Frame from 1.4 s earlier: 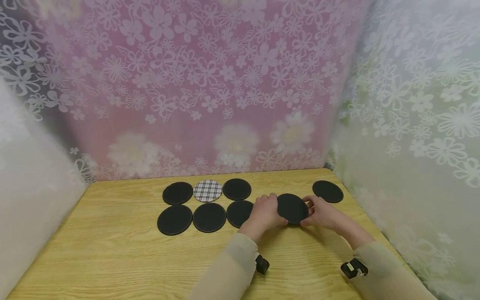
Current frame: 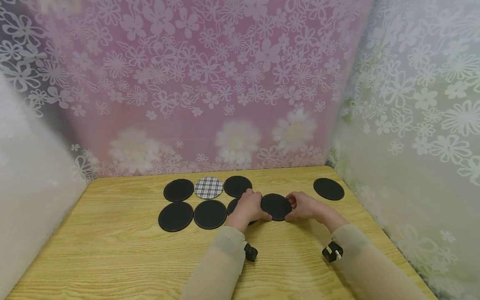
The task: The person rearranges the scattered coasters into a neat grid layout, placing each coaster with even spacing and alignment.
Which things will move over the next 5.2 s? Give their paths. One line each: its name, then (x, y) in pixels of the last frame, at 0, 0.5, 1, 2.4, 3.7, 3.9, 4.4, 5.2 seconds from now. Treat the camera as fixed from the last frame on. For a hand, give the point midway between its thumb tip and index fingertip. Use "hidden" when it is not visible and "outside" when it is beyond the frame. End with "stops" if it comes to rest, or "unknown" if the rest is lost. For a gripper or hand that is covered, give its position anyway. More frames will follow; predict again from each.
left hand: (272, 208) (271, 209) (271, 209) (274, 197) (296, 183) (297, 183) (296, 185) (307, 196)
right hand: (290, 209) (290, 211) (290, 210) (306, 196) (334, 192) (335, 191) (334, 190) (334, 200)

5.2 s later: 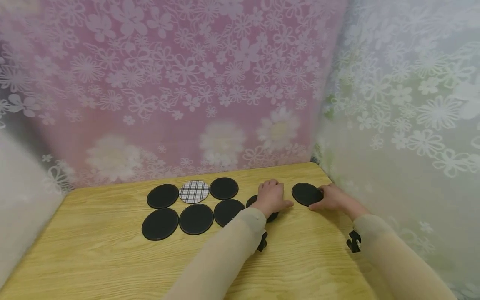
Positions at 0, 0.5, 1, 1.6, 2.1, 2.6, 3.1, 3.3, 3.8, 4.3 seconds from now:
round black coaster: (307, 194) (306, 196) (305, 199) (305, 197) (296, 187) (277, 182) (262, 178) (257, 179) (253, 181) (251, 184)
left hand: (293, 195) (298, 203) (300, 205) (300, 201) (291, 190) (273, 182) (259, 180) (254, 180) (250, 182) (248, 185)
right hand: (320, 198) (321, 200) (321, 203) (321, 202) (311, 192) (291, 185) (277, 183) (272, 183) (268, 184) (266, 183)

